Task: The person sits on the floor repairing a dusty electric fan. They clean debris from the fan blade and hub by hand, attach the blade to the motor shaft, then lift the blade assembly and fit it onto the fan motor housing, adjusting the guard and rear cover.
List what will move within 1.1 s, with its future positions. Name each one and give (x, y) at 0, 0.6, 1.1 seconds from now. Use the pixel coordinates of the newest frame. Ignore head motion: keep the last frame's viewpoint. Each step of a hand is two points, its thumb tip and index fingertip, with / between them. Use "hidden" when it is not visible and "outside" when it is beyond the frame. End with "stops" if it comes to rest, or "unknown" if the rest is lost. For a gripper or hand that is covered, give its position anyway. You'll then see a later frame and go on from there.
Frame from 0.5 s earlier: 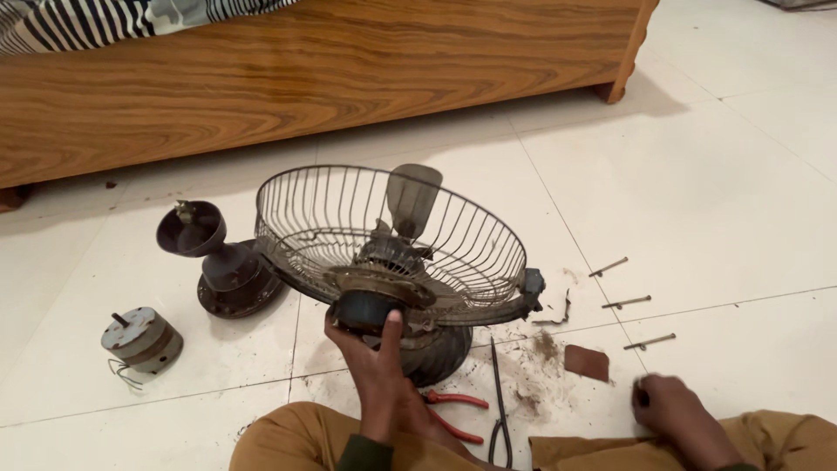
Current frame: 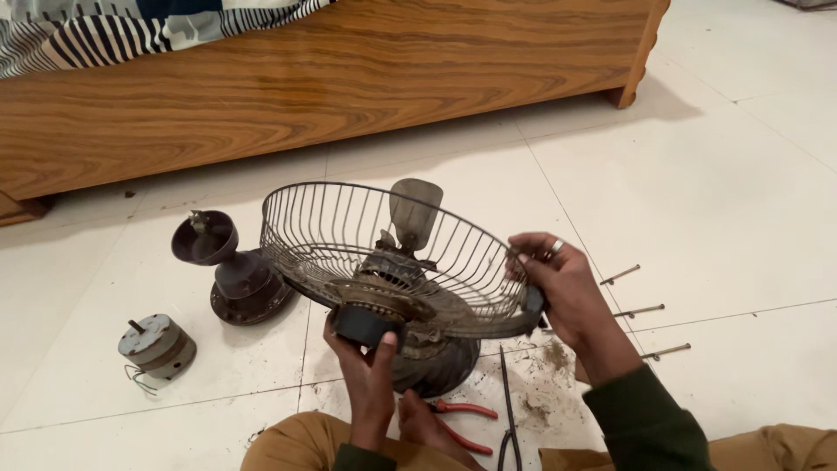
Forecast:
dusty electric fan with wire guard: (391, 279) (365, 302) (363, 305)
left hand: (388, 332)/(340, 308) (305, 322)/(335, 298) (302, 325)/(330, 302)
right hand: (521, 255)/(510, 242) (466, 376)/(453, 370) (391, 349)/(401, 302)

